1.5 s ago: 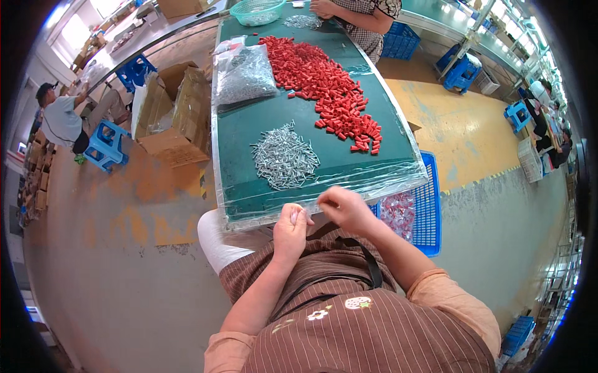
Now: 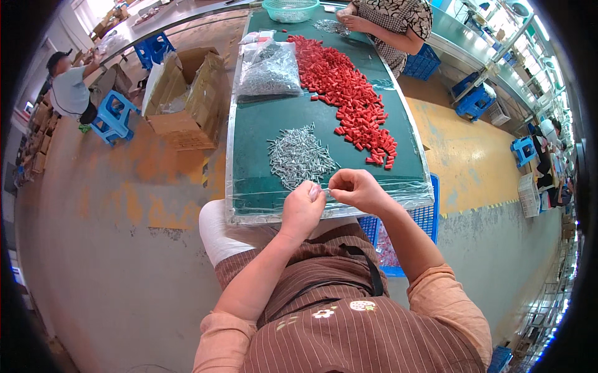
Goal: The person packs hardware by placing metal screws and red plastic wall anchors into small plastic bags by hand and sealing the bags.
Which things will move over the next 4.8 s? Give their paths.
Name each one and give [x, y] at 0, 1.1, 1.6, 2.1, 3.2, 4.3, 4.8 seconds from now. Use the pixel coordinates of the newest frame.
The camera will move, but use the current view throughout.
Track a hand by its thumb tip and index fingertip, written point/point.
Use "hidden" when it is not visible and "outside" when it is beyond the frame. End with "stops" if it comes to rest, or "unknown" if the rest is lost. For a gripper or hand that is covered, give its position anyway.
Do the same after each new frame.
small clear plastic bag: [323, 193] [323, 196] [319, 197] [317, 198] [329, 197] [337, 206] [338, 199]
bundle of empty plastic bags: [313, 191] [312, 189] [291, 190] [290, 191] [317, 191] [315, 202] [311, 201]
pinch of red wall anchors: hidden hidden [390, 159] [379, 165] [333, 194] [339, 210] [339, 203]
left hand: [322, 194]/[317, 195] [321, 193]/[320, 196] [307, 195]/[305, 196] [307, 195]/[304, 196] [326, 192]/[321, 196] [333, 205]/[334, 206] [329, 200]/[329, 203]
right hand: [334, 194]/[333, 191] [338, 199]/[335, 193] [389, 165]/[391, 157] [379, 171]/[382, 165] [340, 199]/[338, 194] [344, 200]/[345, 193] [347, 198]/[348, 187]

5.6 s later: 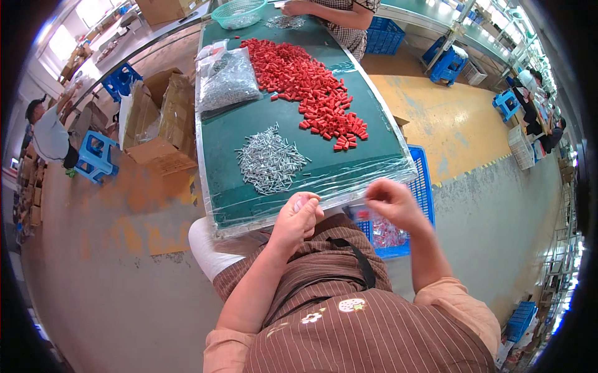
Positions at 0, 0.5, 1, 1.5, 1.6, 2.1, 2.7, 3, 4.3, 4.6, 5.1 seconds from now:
small clear plastic bag: hidden hidden hidden [322, 193] [324, 194] [330, 187] [333, 213] [324, 204] [305, 201] [308, 199] [301, 214]
bundle of empty plastic bags: [298, 205] [315, 215] [310, 207] [306, 215] [303, 212] [294, 210] [304, 206] [298, 205] [299, 214] [296, 217] [289, 214]
left hand: [313, 202]/[317, 200] [319, 203]/[323, 189] [318, 204]/[325, 193] [311, 203]/[318, 197] [310, 203]/[316, 198] [306, 203]/[311, 202] [321, 208]/[321, 206] [318, 208]/[317, 208] [314, 212]/[311, 216] [313, 212]/[311, 216] [296, 208]/[297, 211]
right hand: [371, 204]/[369, 197] [340, 208]/[337, 199] [324, 207]/[324, 208] [330, 197]/[330, 197] [331, 195]/[331, 196] [333, 191]/[333, 191] [331, 205]/[325, 189] [334, 193]/[332, 180] [320, 209]/[320, 206] [321, 208]/[321, 205] [310, 214]/[311, 210]

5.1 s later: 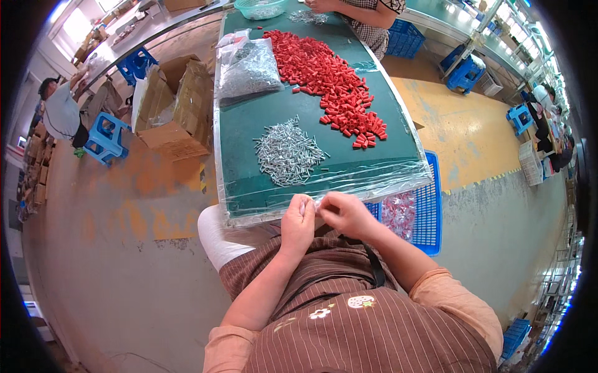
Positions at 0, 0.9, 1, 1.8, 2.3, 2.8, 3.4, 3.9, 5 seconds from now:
small clear plastic bag: [316, 209] [310, 205] [311, 205] [311, 199] [308, 194] [315, 191] [315, 189] [313, 193] [319, 189]
bundle of empty plastic bags: [304, 208] [295, 205] [294, 204] [290, 197] [289, 191] [300, 186] [289, 181] [291, 186] [300, 184]
pinch of metal screws: hidden [318, 158] [320, 157] [324, 160] [316, 166] [313, 182] hidden hidden hidden
pinch of red wall anchors: hidden hidden hidden hidden hidden hidden [351, 133] [357, 136] [319, 184]
left hand: [312, 203]/[312, 205] [305, 203]/[303, 205] [305, 202]/[303, 204] [301, 195]/[299, 198] [300, 191]/[295, 193] [311, 186]/[306, 191] [303, 186]/[302, 188] [303, 189]/[302, 192] [314, 187]/[313, 189]
right hand: [325, 209]/[326, 205] [322, 160]/[321, 157] [323, 159]/[322, 158] [328, 164]/[324, 161] [325, 168]/[320, 166] [324, 186]/[322, 187] [355, 142]/[351, 136] [362, 140]/[361, 136] [320, 181]/[316, 174]

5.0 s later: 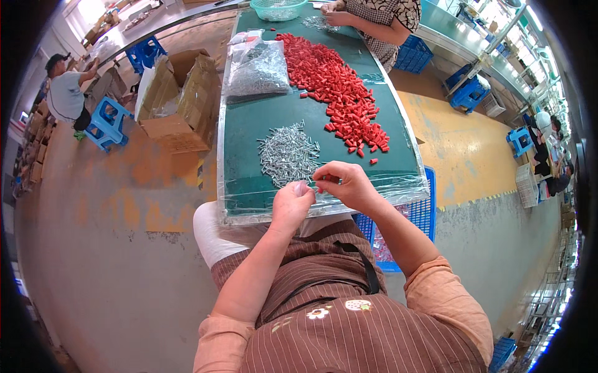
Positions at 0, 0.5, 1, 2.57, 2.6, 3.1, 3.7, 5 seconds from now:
bundle of empty plastic bags: [300, 188] [298, 187] [297, 186] [304, 199] [305, 199] [297, 198] [296, 196] [317, 214]
left hand: [313, 192]/[312, 194] [314, 188]/[313, 193] [312, 191]/[312, 194] [318, 197]/[318, 198] [317, 197]/[317, 197] [316, 197]/[316, 198] [316, 192]/[316, 191] [323, 195]/[329, 188]
right hand: [321, 187]/[318, 179] [323, 191]/[319, 184] [325, 189]/[320, 183] [328, 197]/[326, 191] [327, 198]/[326, 193] [332, 193]/[332, 186] [335, 190]/[333, 180] [403, 207]/[403, 199]

